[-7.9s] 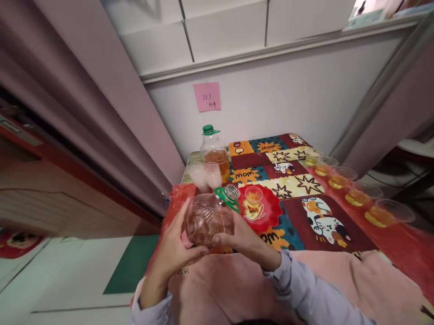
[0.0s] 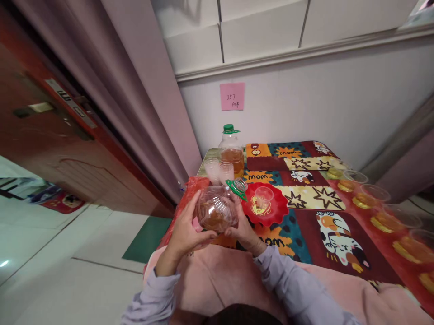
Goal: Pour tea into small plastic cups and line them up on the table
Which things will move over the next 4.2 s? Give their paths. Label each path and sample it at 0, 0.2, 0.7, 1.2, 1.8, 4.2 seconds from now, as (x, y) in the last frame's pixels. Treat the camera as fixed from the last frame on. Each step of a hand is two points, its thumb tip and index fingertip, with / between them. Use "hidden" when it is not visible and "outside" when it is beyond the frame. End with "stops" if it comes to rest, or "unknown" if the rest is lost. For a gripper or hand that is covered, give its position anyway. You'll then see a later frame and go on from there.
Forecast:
open tea bottle with pink label: (217, 209) (220, 210) (211, 217) stops
left hand: (218, 233)/(200, 191) (220, 234)/(205, 192) (163, 212)/(178, 211) (188, 221)/(188, 215) (190, 219)/(190, 211) (184, 222)/(188, 212)
right hand: (224, 236)/(224, 191) (225, 236)/(227, 192) (226, 232)/(231, 192) (233, 228)/(233, 189) (230, 225)/(233, 191) (233, 214)/(231, 198)

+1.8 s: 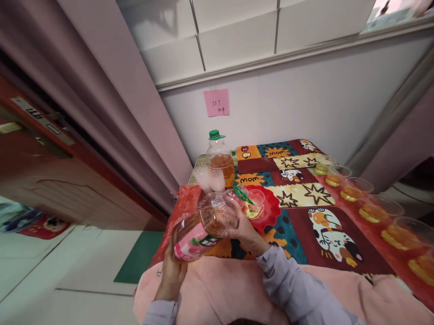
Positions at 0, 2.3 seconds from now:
right hand: (222, 235)/(224, 197) (225, 222)/(223, 205)

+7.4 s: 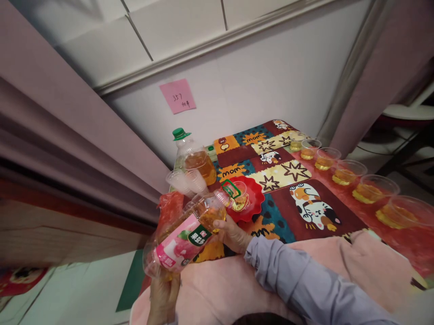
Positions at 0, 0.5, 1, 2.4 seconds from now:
right hand: (211, 224)/(204, 206) (211, 224)/(204, 207) (208, 229)/(203, 207) (195, 258)/(196, 211)

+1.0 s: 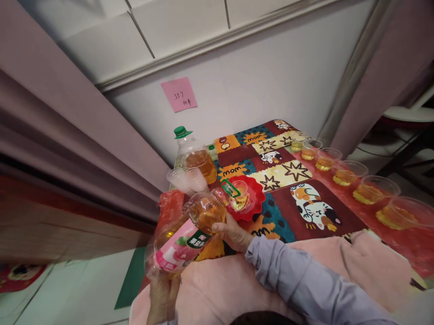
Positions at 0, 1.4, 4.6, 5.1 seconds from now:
open tea bottle with pink label: (189, 237) (182, 236) (168, 243) (168, 245)
right hand: (209, 228)/(204, 206) (196, 256)/(197, 209) (273, 142)/(275, 134) (200, 182)/(195, 178)

